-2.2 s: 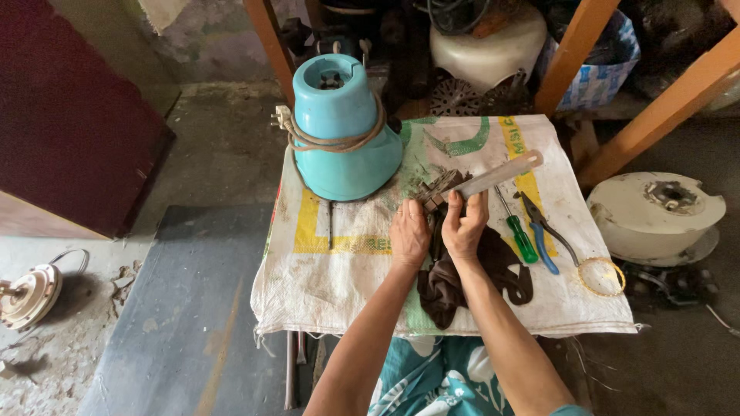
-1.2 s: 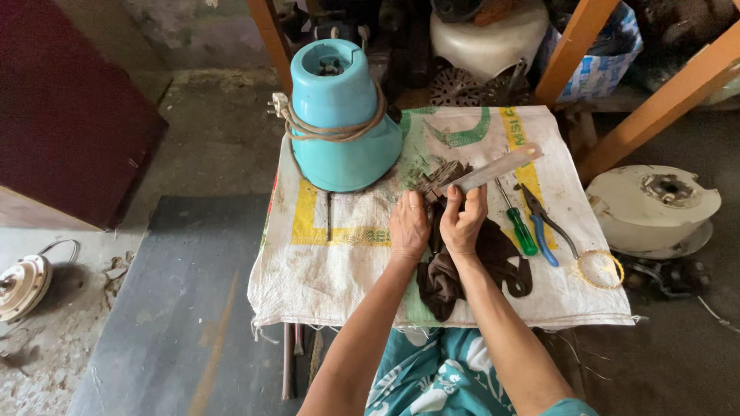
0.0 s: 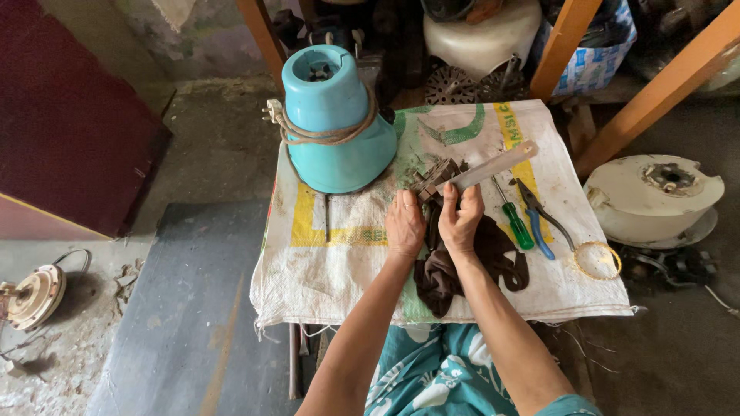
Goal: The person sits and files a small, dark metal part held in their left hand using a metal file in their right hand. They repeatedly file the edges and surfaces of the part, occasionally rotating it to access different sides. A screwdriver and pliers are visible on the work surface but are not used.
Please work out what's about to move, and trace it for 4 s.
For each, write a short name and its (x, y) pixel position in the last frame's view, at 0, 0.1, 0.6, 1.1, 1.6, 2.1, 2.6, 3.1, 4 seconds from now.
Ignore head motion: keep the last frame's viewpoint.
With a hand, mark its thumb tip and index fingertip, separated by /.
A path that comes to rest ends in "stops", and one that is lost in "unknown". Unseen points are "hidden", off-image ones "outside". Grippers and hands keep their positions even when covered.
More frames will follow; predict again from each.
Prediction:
flat metal file: (488, 169) (486, 170) (469, 171) (475, 169) (480, 170) (470, 170) (475, 168) (476, 172) (482, 171)

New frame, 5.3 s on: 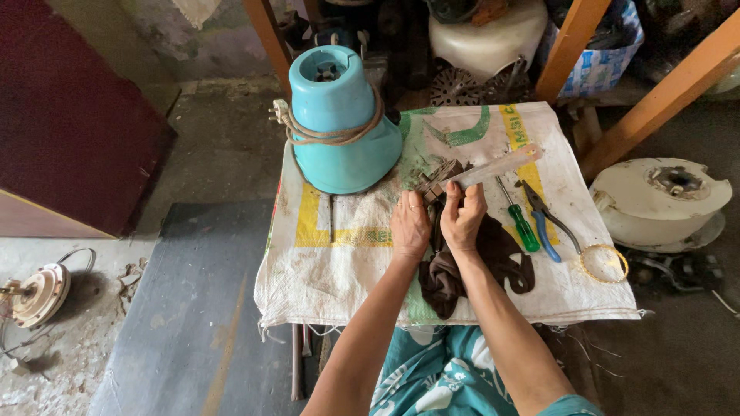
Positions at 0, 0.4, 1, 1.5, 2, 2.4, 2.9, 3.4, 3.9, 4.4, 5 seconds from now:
flat metal file: (490, 171) (487, 169) (479, 171) (507, 174) (510, 183) (522, 186) (504, 185) (483, 178) (471, 178) (465, 180) (470, 177)
left hand: (422, 208)/(418, 200) (422, 208)/(418, 199) (421, 207)/(418, 201) (421, 207)/(416, 200) (444, 196)/(436, 177) (434, 197)/(428, 181) (432, 201)/(430, 181) stops
right hand: (451, 182)/(457, 186) (451, 181)/(457, 186) (447, 183)/(453, 186) (463, 186)/(462, 188) (475, 189)/(474, 185) (483, 189)/(482, 190) (466, 191)/(470, 188) (445, 190)/(452, 191) (442, 190)/(447, 184) (436, 193)/(442, 189) (441, 190)/(446, 182)

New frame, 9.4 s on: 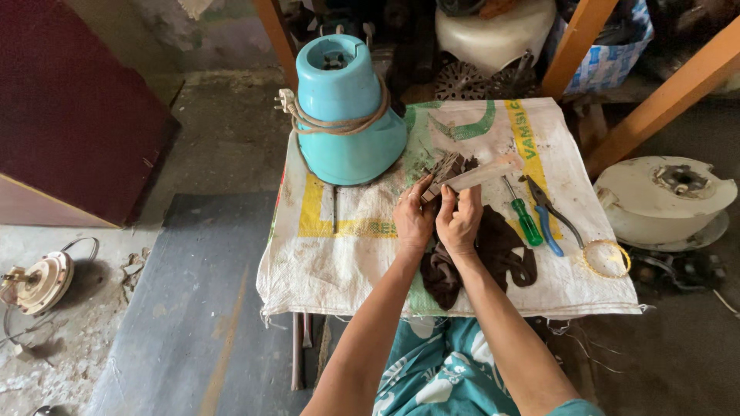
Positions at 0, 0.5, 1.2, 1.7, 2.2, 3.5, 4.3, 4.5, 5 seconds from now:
flat metal file: (474, 177) (466, 175) (488, 167) (480, 170) (485, 166) (481, 172) (483, 168) (480, 172) (486, 165)

